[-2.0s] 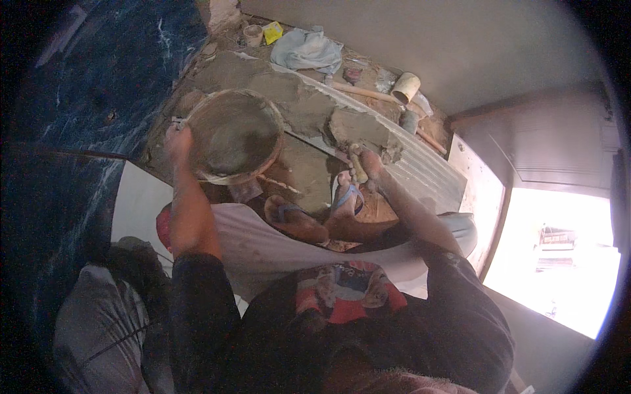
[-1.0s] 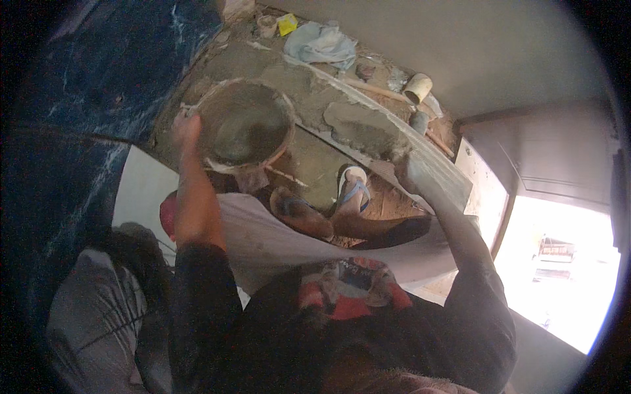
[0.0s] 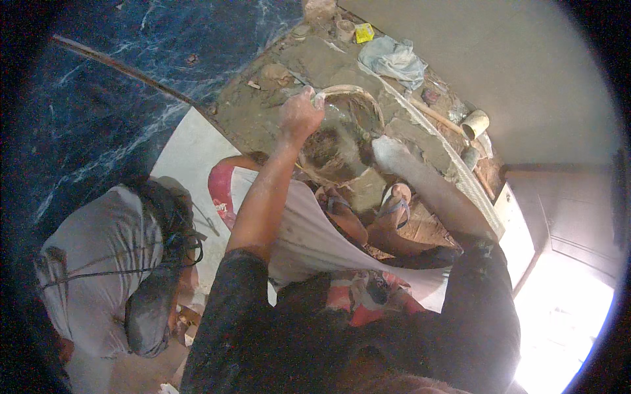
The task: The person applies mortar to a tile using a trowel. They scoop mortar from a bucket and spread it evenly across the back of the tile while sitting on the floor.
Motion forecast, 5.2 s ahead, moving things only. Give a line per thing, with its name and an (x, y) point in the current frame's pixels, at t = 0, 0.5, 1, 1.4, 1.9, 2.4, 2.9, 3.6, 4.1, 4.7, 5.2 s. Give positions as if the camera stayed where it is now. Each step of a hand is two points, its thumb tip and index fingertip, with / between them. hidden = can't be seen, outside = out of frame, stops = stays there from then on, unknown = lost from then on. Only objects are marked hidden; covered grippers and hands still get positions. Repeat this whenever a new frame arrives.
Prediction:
trowel with wooden handle: (367, 136) (338, 160) (330, 163) (343, 150) (379, 140) (451, 169) (477, 177) (441, 180) (368, 135) (331, 162) (335, 152)
left hand: (321, 98)/(309, 88) (322, 98)/(312, 90) (321, 98)/(309, 93) (315, 95)/(301, 91) (317, 94)/(307, 93) (312, 91)/(299, 88) (307, 90)/(294, 86) (316, 93)/(306, 89) (323, 97)/(313, 89) (326, 100)/(315, 92) (321, 96)/(310, 89)
right hand: (376, 155)/(382, 154) (349, 168)/(350, 167) (350, 182)/(347, 171) (373, 185)/(368, 174) (406, 182)/(405, 171) (471, 214)/(473, 196) (488, 224)/(497, 207) (459, 199)/(461, 185) (382, 145)/(381, 138) (349, 175)/(346, 169) (366, 172)/(363, 160)

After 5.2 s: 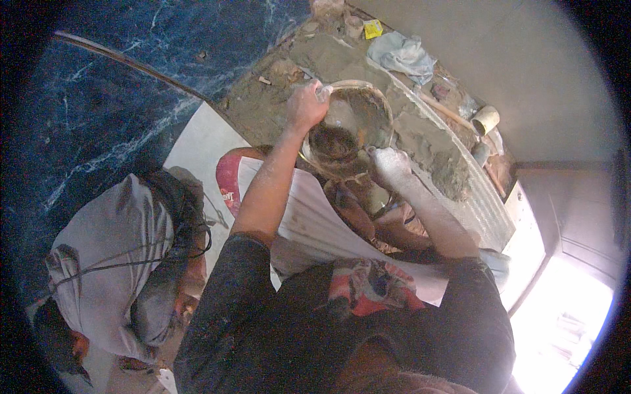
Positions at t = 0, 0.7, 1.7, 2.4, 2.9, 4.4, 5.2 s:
round mortar bucket: (348, 128) (345, 127) (346, 130) (352, 131) (352, 130) (367, 146) (353, 147)
trowel with wooden handle: (343, 146) (354, 130) (348, 147) (346, 156) (346, 150) (500, 212) (455, 192)
left hand: (329, 91)/(318, 84) (327, 89)/(317, 84) (330, 92)/(320, 84) (337, 93)/(327, 88) (334, 94)/(325, 88) (346, 106)/(331, 106) (326, 107)/(311, 110)
right hand: (373, 166)/(371, 154) (380, 153)/(383, 145) (384, 167)/(378, 152) (368, 169)/(370, 165) (358, 169)/(359, 163) (500, 251)/(506, 241) (449, 226)/(457, 218)

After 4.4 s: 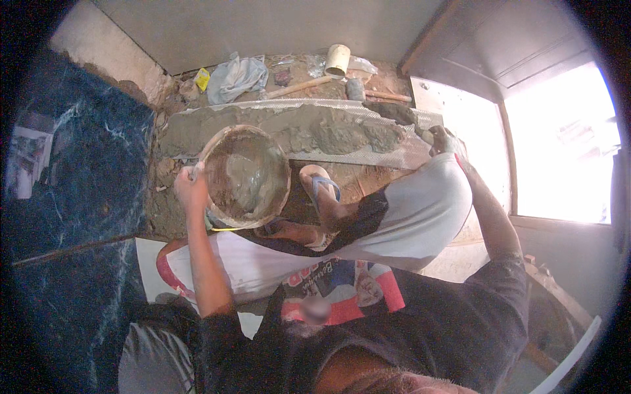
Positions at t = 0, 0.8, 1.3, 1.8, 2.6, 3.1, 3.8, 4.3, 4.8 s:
round mortar bucket: (244, 176) (237, 185) (234, 186) (232, 185) (231, 187) (231, 186) (230, 185) (229, 187) (226, 189)
trowel with wooden handle: (402, 116) (344, 142) (391, 138) (326, 131) (409, 136) (426, 133) (429, 150) (443, 162) (451, 140)
left hand: (202, 165)/(196, 174) (194, 178)/(189, 187) (189, 182)/(188, 193) (186, 182)/(184, 193) (183, 183)/(182, 194) (183, 182)/(182, 193) (181, 180)/(180, 193) (180, 181)/(181, 195) (178, 186)/(178, 196)
right hand: (434, 145)/(433, 132) (364, 172)/(367, 159) (398, 172)/(405, 161) (337, 163)/(343, 149) (414, 165)/(420, 160) (430, 162)/(437, 157) (433, 179)/(433, 183) (446, 192)/(450, 196) (457, 182)/(466, 174)

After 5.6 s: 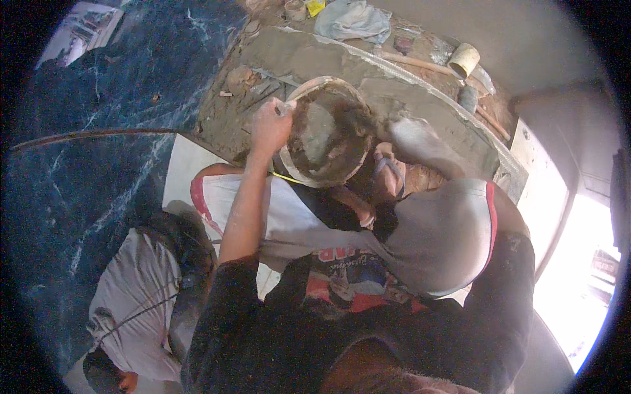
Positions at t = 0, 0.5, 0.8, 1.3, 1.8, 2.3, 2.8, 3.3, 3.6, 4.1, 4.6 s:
trowel with wooden handle: (363, 122) (337, 156) (345, 128) (344, 134) (334, 156) (332, 162) (362, 139) (478, 163) (513, 188) (526, 190) (502, 192)
left hand: (293, 105)/(280, 108) (295, 109)/(285, 114) (297, 108)/(284, 112) (307, 109)/(295, 115) (312, 111)/(299, 115) (301, 107)/(289, 112) (289, 104)/(277, 111) (284, 103)/(274, 112) (282, 102)/(271, 111) stops
right hand: (397, 148)/(396, 139) (361, 163)/(364, 164) (378, 142)/(374, 130) (369, 145)/(368, 140) (353, 159)/(359, 157) (358, 168)/(355, 163) (400, 170)/(400, 149) (489, 208)/(492, 192) (516, 231)/(521, 220) (513, 240)/(523, 232) (496, 227)/(505, 220)

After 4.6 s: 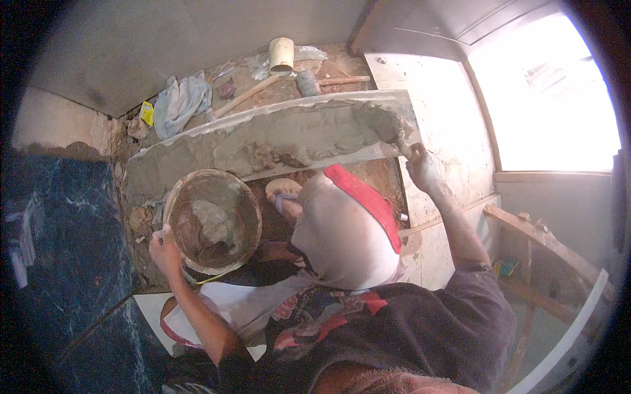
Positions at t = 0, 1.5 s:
trowel with wooden handle: (390, 130) (291, 144)
right hand: (411, 161)/(415, 148) (331, 150)/(325, 134)

